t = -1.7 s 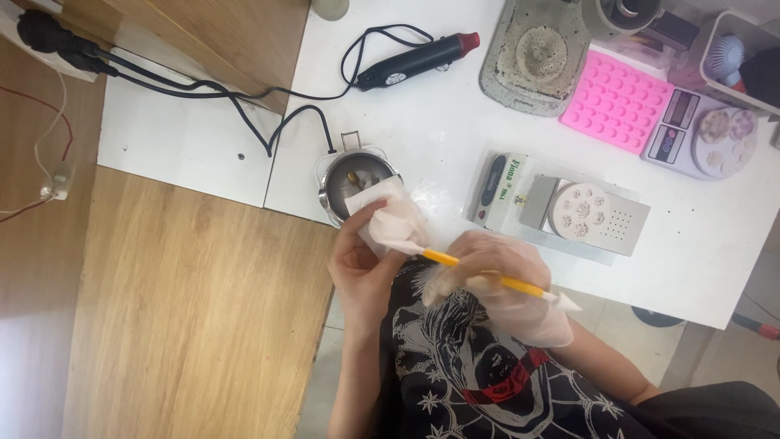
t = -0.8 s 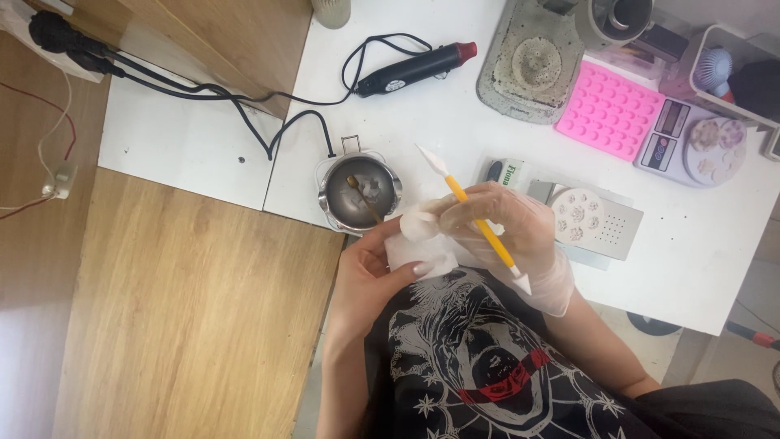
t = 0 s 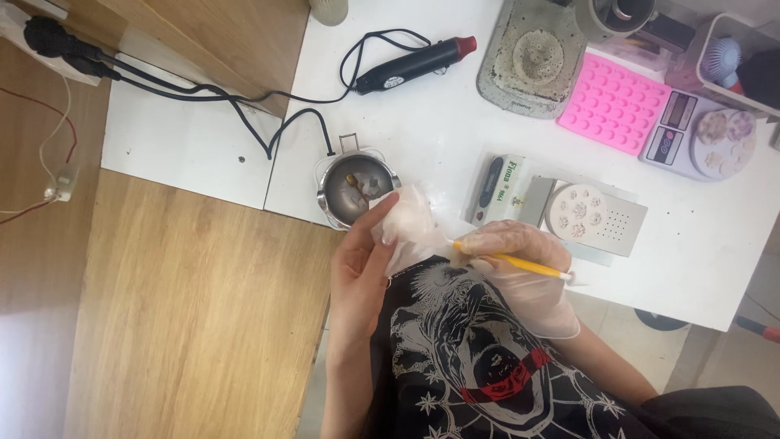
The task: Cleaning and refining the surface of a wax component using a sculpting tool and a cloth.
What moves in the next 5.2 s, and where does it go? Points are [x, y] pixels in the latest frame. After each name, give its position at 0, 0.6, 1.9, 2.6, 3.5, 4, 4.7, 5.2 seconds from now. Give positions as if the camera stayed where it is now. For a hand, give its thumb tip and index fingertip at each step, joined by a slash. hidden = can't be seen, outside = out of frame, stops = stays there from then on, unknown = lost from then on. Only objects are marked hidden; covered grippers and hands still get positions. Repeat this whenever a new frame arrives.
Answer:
yellow sculpting tool with white tips: [506, 260] [498, 273] [479, 290] [479, 285] [516, 257] [487, 243] [529, 255] [517, 272]
rounded white wax piece: [406, 222] [414, 240] [408, 243] [410, 242] [407, 227] [422, 229] [416, 233] [424, 233]
white tissue cloth: [411, 234] [413, 238] [395, 232] [400, 233] [393, 229] [407, 238] [412, 237] [418, 239]
left hand: [392, 237]/[388, 196] [420, 258]/[406, 214] [418, 258]/[397, 221] [420, 257]/[397, 226] [422, 245]/[397, 205] [436, 246]/[406, 207] [428, 246]/[413, 212] [431, 254]/[417, 210]
right hand: [475, 258]/[472, 248] [460, 271]/[465, 257] [441, 274]/[440, 272] [445, 269]/[453, 264] [477, 246]/[476, 227] [436, 235]/[445, 214] [538, 252]/[478, 240] [508, 269]/[486, 262]

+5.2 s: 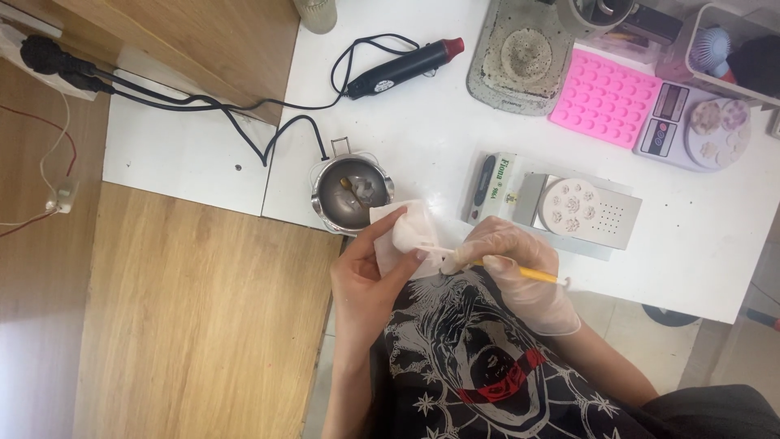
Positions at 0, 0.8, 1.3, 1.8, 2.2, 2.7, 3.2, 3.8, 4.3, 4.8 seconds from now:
yellow sculpting tool with white tips: [500, 267] [415, 224] [429, 233] [437, 247] [437, 250] [431, 246] [421, 244] [416, 241] [430, 255] [450, 255]
rounded white wax piece: [411, 233] [356, 220] [362, 223] [377, 230] [381, 228] [375, 223] [371, 225] [369, 223] [375, 228] [382, 227]
white tissue cloth: [405, 239] [362, 237] [358, 231] [370, 231] [376, 228] [367, 224] stops
left hand: [418, 254]/[403, 211] [362, 227]/[352, 213] [366, 233]/[352, 207] [383, 242]/[368, 209] [388, 240]/[373, 205] [385, 236]/[369, 205] [381, 237]/[361, 206] [377, 237]/[357, 210] [381, 247]/[368, 207] [388, 243]/[369, 206]
right hand: [490, 264]/[470, 259] [397, 215]/[394, 218] [401, 231]/[404, 229] [408, 246]/[411, 236] [406, 243]/[414, 237] [399, 237]/[409, 232] [391, 233]/[399, 227] [385, 233]/[389, 224] [389, 254]/[391, 243] [412, 249]/[420, 241]

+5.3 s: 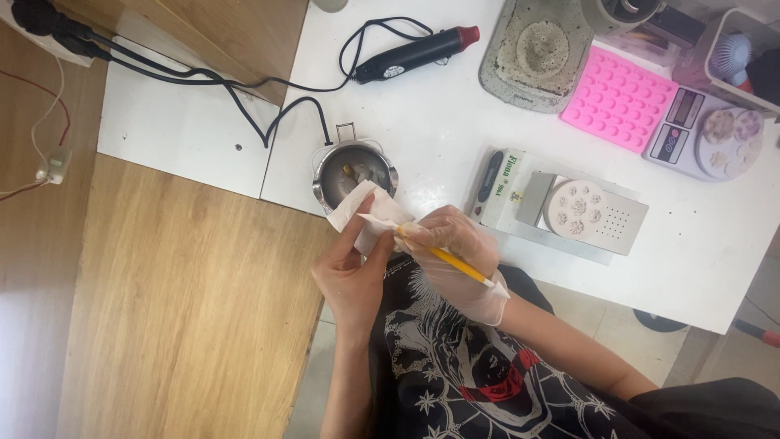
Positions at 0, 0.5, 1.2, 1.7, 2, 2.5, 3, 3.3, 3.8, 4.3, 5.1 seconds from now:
yellow sculpting tool with white tips: [439, 254] [430, 250] [420, 245] [426, 246] [439, 240] [448, 236] [448, 246] [449, 253] [458, 250] [447, 262] [428, 252]
rounded white wax piece: [381, 218] [373, 221] [368, 219] [355, 222] [359, 227] [359, 223] [360, 223] [374, 233] [375, 241] [374, 237] [369, 229]
white tissue cloth: [366, 215] [357, 217] [351, 217] [358, 217] [371, 237] [362, 225] [350, 212] [356, 218] [351, 224] [348, 224] [342, 223]
left hand: [390, 233]/[370, 198] [381, 232]/[361, 200] [374, 232]/[353, 204] [368, 240]/[351, 201] [347, 232]/[358, 207] [340, 227]/[350, 201] [362, 233]/[356, 199] [375, 245]/[367, 212] [383, 257]/[371, 216] [377, 252]/[365, 213] [376, 245]/[363, 209]
right hand: [404, 239]/[410, 234] [395, 239]/[406, 235] [386, 236]/[393, 230] [390, 238]/[397, 231] [398, 238]/[406, 231] [412, 231]/[416, 226] [409, 244]/[410, 236] [410, 248]/[413, 236] [417, 248]/[422, 242] [409, 254]/[412, 243] [389, 246]/[395, 236]

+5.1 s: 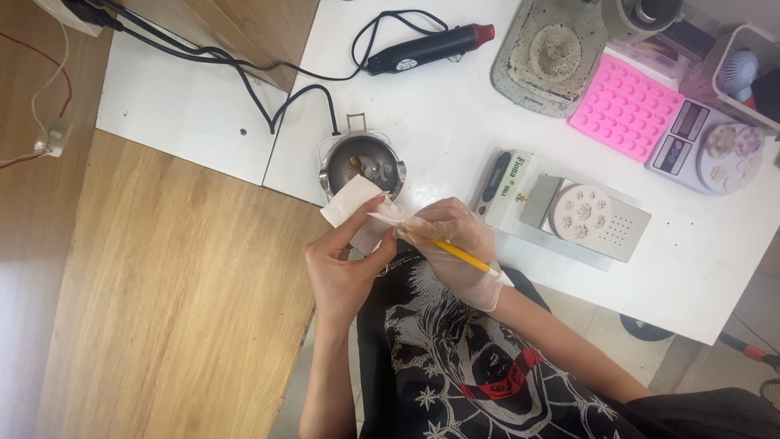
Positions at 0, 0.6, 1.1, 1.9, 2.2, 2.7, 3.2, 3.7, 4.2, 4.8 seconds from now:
yellow sculpting tool with white tips: [444, 246] [435, 245] [431, 225] [437, 181] [435, 178] [454, 184] [436, 242] [436, 259] [440, 251] [451, 252]
rounded white wax piece: [384, 219] [377, 220] [371, 212] [344, 202] [341, 205] [353, 209] [362, 205] [375, 207] [375, 212] [378, 215]
white tissue cloth: [357, 211] [353, 213] [352, 206] [366, 215] [365, 215] [373, 219] [389, 213] [405, 209] [395, 199] [398, 214]
left hand: [390, 236]/[380, 198] [386, 235]/[375, 202] [376, 227]/[362, 195] [324, 202]/[359, 190] [319, 204]/[354, 194] [331, 204]/[366, 192] [339, 208]/[371, 192] [357, 210]/[374, 195] [355, 215]/[388, 204] [352, 211]/[389, 203]
right hand: [404, 238]/[412, 227] [398, 239]/[404, 226] [397, 219]/[408, 211] [410, 173]/[414, 180] [410, 170]/[413, 180] [419, 178]/[426, 183] [400, 231]/[392, 219] [408, 240]/[397, 226] [405, 242]/[410, 228] [416, 243]/[419, 235]

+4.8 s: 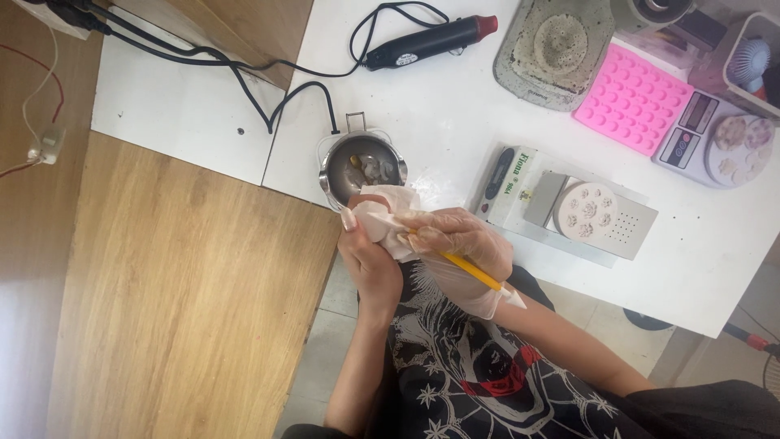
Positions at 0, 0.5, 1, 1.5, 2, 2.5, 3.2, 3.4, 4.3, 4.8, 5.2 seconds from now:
yellow sculpting tool with white tips: [448, 256] [458, 263] [472, 213] [423, 169] [451, 219] [607, 253] [658, 253] [731, 262] [712, 281] [727, 277] [731, 283]
rounded white wax piece: [373, 219] [374, 229] [373, 219] [352, 212] [408, 215] [547, 241] [612, 263] [630, 254] [659, 259] [651, 254] [653, 248]
white tissue cloth: [394, 217] [394, 245] [399, 233] [373, 224] [392, 204] [465, 224] [593, 243] [620, 270] [638, 281] [604, 276] [602, 269]
left hand: [346, 217]/[384, 206] [347, 219]/[391, 220] [348, 218]/[373, 201] [331, 214]/[351, 202] [409, 210]/[401, 205] [464, 227]/[470, 200] [614, 289]/[630, 237] [634, 263]/[626, 236] [660, 255]/[650, 241] [633, 245]/[623, 231] [628, 230]/[630, 231]
right hand: [413, 247]/[415, 239] [415, 255]/[422, 248] [426, 200]/[444, 199] [411, 156]/[389, 163] [409, 239]/[447, 218] [547, 251]/[570, 254] [630, 255]/[591, 248] [686, 262]/[671, 257] [667, 278]/[672, 237] [679, 271]/[676, 234] [672, 269]/[708, 273]

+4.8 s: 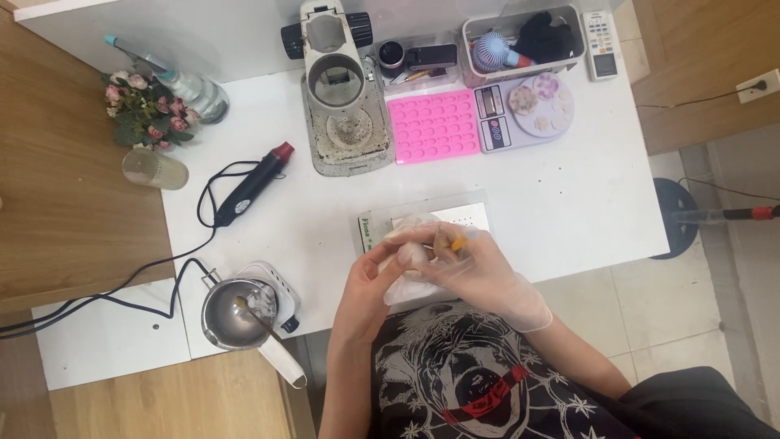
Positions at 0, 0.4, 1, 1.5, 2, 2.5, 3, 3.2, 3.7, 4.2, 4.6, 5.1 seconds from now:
yellow sculpting tool with white tips: [455, 246] [458, 250] [481, 254] [487, 260] [503, 260] [511, 275] [507, 258] [505, 261] [502, 254] [506, 263] [512, 266] [505, 264]
rounded white wax piece: [412, 255] [411, 250] [421, 255] [428, 255] [436, 259] [442, 267] [442, 263] [440, 267] [448, 278] [453, 296] [457, 293] [451, 298]
white tissue cloth: [408, 285] [405, 280] [416, 286] [422, 286] [428, 290] [434, 297] [436, 294] [435, 298] [438, 298] hidden hidden hidden
left hand: [403, 253]/[414, 239] [398, 243]/[418, 236] [402, 240]/[430, 244] [408, 240]/[436, 241] [425, 253]/[442, 234] [431, 267]/[446, 235] [429, 273]/[434, 230] [417, 261]/[433, 239] [425, 268]/[456, 259] [430, 293]/[457, 278] [440, 302]/[466, 273] [443, 318]/[465, 269]
right hand: [412, 266]/[395, 240] [408, 266]/[436, 253] [425, 277]/[420, 235] [421, 271]/[454, 258] [429, 279]/[437, 226] [430, 284]/[442, 246] [438, 282]/[482, 251] [442, 284]/[479, 266] [442, 299]/[467, 264] [456, 330]/[448, 282] [465, 332]/[484, 282] [452, 326]/[490, 279]

